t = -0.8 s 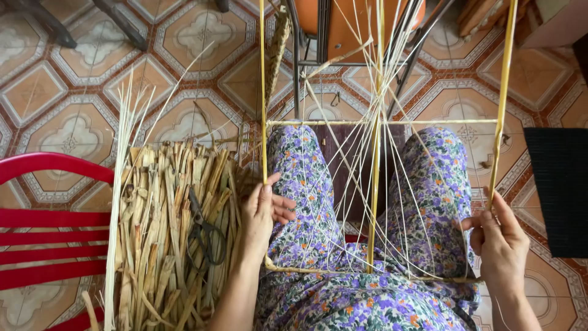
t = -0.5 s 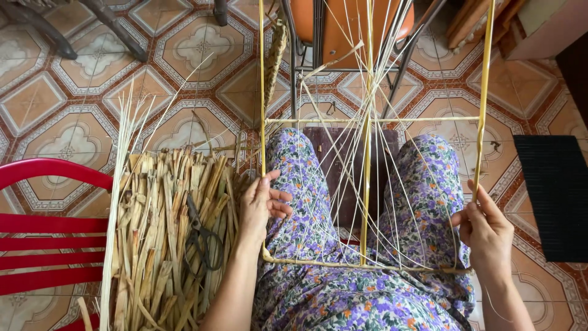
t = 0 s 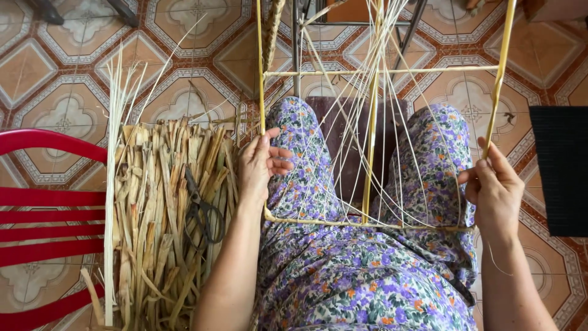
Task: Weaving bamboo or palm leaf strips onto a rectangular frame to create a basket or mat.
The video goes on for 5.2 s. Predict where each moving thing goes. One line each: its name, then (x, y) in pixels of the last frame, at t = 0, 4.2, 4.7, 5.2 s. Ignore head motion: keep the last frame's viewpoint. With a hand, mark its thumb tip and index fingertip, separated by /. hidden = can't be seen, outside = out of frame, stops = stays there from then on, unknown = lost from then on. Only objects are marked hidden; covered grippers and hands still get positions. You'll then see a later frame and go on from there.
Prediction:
yellow rectangular weaving frame with thin white strands: (375, 72) (357, 89) (361, 100) (363, 97)
left hand: (263, 136)/(277, 130) (256, 197)/(260, 187) (261, 187)/(270, 186) (264, 179)/(269, 175)
right hand: (482, 159)/(478, 138) (535, 153)/(528, 157) (474, 163)/(461, 165) (469, 155)/(459, 158)

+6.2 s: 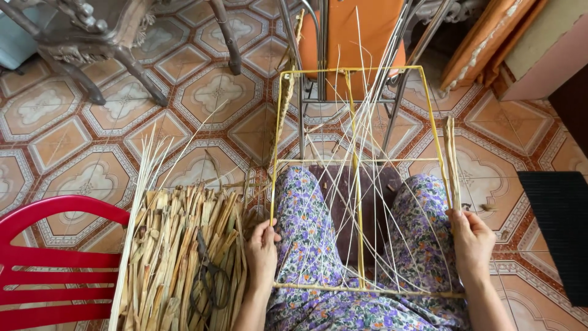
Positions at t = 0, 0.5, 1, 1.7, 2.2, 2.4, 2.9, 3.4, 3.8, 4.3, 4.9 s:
yellow rectangular weaving frame with thin white strands: (356, 162) (354, 158) (360, 149) (358, 148) (356, 150) (357, 149) (360, 146) (358, 148) (358, 147) (354, 150) (360, 149)
long dried tan leaf strip: (457, 202) (484, 197) (384, 264) (339, 278) (338, 287) (338, 289) (338, 285) (336, 286) (337, 286) (356, 298) (376, 293)
left hand: (271, 227)/(275, 220) (267, 231)/(273, 225) (258, 249)/(266, 244) (257, 255)/(266, 258) (268, 259)/(277, 265) (273, 257)/(278, 259) (261, 251)/(270, 255) (265, 256)/(268, 257) (263, 255)/(269, 256) (271, 274)/(272, 262) (294, 272)/(296, 263)
right hand: (457, 212)/(450, 211) (480, 207)/(474, 202) (368, 265)/(361, 247) (310, 279)/(315, 280) (311, 286)/(315, 287) (307, 288)/(313, 289) (303, 284)/(311, 282) (303, 285)/(304, 282) (303, 288)/(301, 283) (318, 306)/(311, 296) (351, 285)/(354, 283)

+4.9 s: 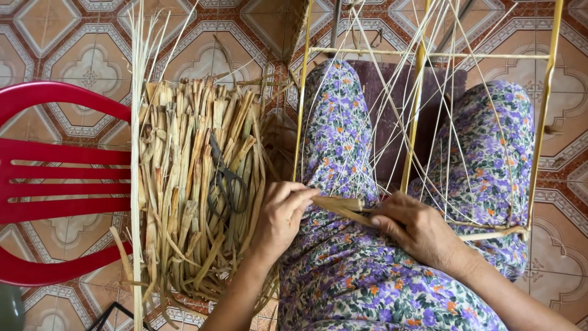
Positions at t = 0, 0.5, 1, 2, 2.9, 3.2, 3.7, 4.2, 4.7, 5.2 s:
yellow rectangular weaving frame with thin white strands: (421, 54) (423, 54) (425, 56) (427, 55) (430, 53) (429, 52) (433, 55) stops
long dried tan leaf strip: (404, 232) (375, 222) (375, 227) (418, 229) (444, 211) (413, 142) (444, 161) (454, 130) (415, 133) (391, 81)
left hand: (313, 200)/(316, 191) (290, 195)/(299, 193) (294, 188)/(299, 187) (310, 189)/(316, 191) (315, 182)/(319, 185) (329, 193)/(326, 192) (333, 198)/(329, 196) (330, 195)/(328, 195) (325, 195)/(325, 194) (326, 192)/(326, 190)
right hand: (376, 221)/(379, 219) (304, 179)/(300, 168) (320, 188)/(321, 193) (324, 197)/(333, 173) (368, 190)/(365, 185) (368, 199)/(364, 193) (341, 202)/(342, 189) (350, 199)/(345, 186) (413, 157)/(409, 152) (339, 201)/(338, 198)

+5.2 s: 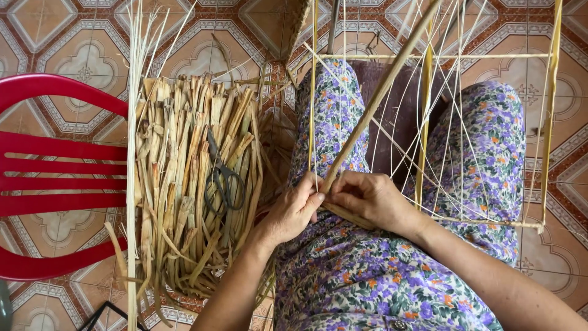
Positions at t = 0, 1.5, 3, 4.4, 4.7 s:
yellow rectangular weaving frame with thin white strands: (428, 57) (422, 59) (425, 63) (415, 72) (410, 73)
long dried tan leaf strip: (386, 83) (441, 231) (421, 223) (432, 248) (416, 244)
left hand: (321, 192)/(321, 190) (334, 202)/(315, 192) (326, 204)/(319, 188) (341, 211)/(337, 210) (339, 214)/(328, 207)
right hand: (335, 201)/(333, 198) (371, 215)/(394, 209) (366, 211)/(364, 204) (356, 222)/(368, 222) (500, 173)/(517, 158)

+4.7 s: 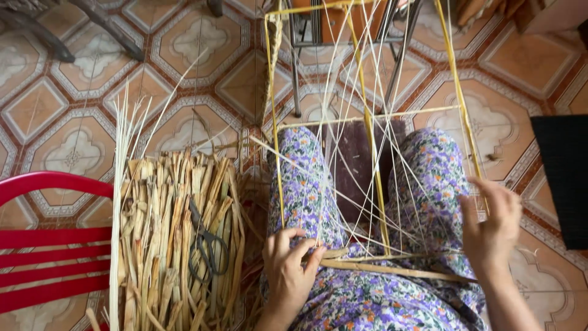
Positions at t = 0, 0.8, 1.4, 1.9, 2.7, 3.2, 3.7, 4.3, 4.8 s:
yellow rectangular weaving frame with thin white strands: (367, 118) (364, 96) (364, 68) (363, 68) (362, 69) (359, 70) (357, 68) (351, 72) (350, 73)
long dried tan leaf strip: (400, 271) (386, 228) (382, 190) (385, 200) (392, 214) (392, 216) (390, 214) (381, 219) (382, 219)
left hand: (326, 251)/(314, 245) (314, 210)/(307, 212) (319, 178)/(311, 175) (315, 180)/(311, 185) (309, 183)/(304, 178) (309, 189)/(303, 182) (317, 191)/(312, 184) (223, 208)/(219, 208) (205, 214)/(203, 220)
right hand: (463, 195)/(473, 180) (470, 164)/(469, 153) (465, 133)/(464, 123) (469, 137)/(480, 121) (334, 198)/(342, 196) (335, 198)/(339, 194) (335, 197)/(338, 192) (338, 200)/(340, 198) (338, 201)/(341, 199)

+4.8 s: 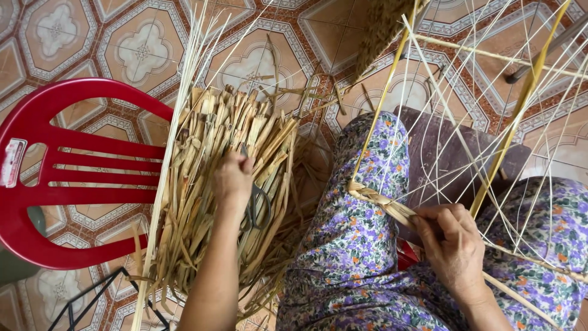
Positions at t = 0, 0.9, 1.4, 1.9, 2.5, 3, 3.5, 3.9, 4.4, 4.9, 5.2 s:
yellow rectangular weaving frame with thin white strands: (537, 67) (547, 74) (553, 74) (552, 70) (549, 62) (549, 72) (560, 73) (553, 70) (564, 68) (554, 75) (558, 78)
long dried tan leaf strip: (469, 265) (483, 275) (486, 274) (486, 271) (481, 270) (483, 276) (504, 290) (476, 270) (463, 269) (444, 269) (426, 260)
black-handled metal scissors: (247, 181) (306, 40) (423, 93) (416, 139) (422, 136) stops
long dried yellowish leaf strip: hidden hidden hidden hidden hidden (269, 129) (346, 210) outside (516, 274) (513, 270) (505, 274)
left hand: (254, 160)/(249, 164) (303, 54)/(301, 53) (412, 101)/(412, 95) (404, 140)/(398, 138) (287, 153)/(282, 154) (276, 118)/(275, 117) (429, 222)/(424, 218) (397, 202)/(398, 195) (392, 211)/(391, 204) (395, 201)/(391, 197) (400, 197)/(398, 193)
right hand: (418, 218)/(423, 217) (412, 223)/(420, 220) (414, 226)/(420, 222) (413, 226)/(420, 221) (418, 219)/(424, 219) (417, 221)/(424, 220) (446, 240)/(445, 226) outside (421, 216)/(426, 209) (392, 210)/(411, 205) (413, 255)/(423, 246)

